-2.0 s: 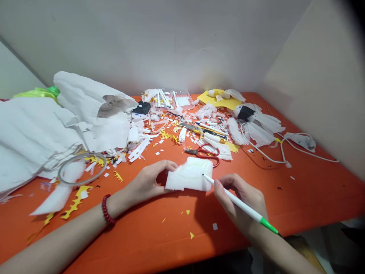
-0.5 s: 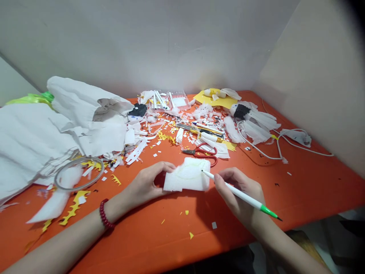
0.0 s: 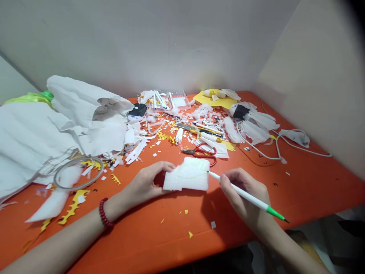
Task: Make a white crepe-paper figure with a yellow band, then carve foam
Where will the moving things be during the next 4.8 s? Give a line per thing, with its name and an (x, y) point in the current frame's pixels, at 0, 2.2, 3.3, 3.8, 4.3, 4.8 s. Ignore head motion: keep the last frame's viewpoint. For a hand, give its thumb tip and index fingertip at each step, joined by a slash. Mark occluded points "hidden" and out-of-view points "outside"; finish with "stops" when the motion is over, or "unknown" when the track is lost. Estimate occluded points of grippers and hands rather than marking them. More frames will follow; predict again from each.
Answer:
white foam piece: (188, 175) (185, 179) (181, 184) stops
white and green marker: (246, 196) (180, 146) stops
yellow utility knife: (200, 133) (198, 132) hidden (177, 153) (173, 153) (168, 153)
left hand: (175, 189)/(174, 174) (171, 198)/(171, 175) (161, 202)/(165, 177) (162, 201)/(164, 179) stops
right hand: (221, 180)/(224, 186) (199, 126)/(203, 130) unknown

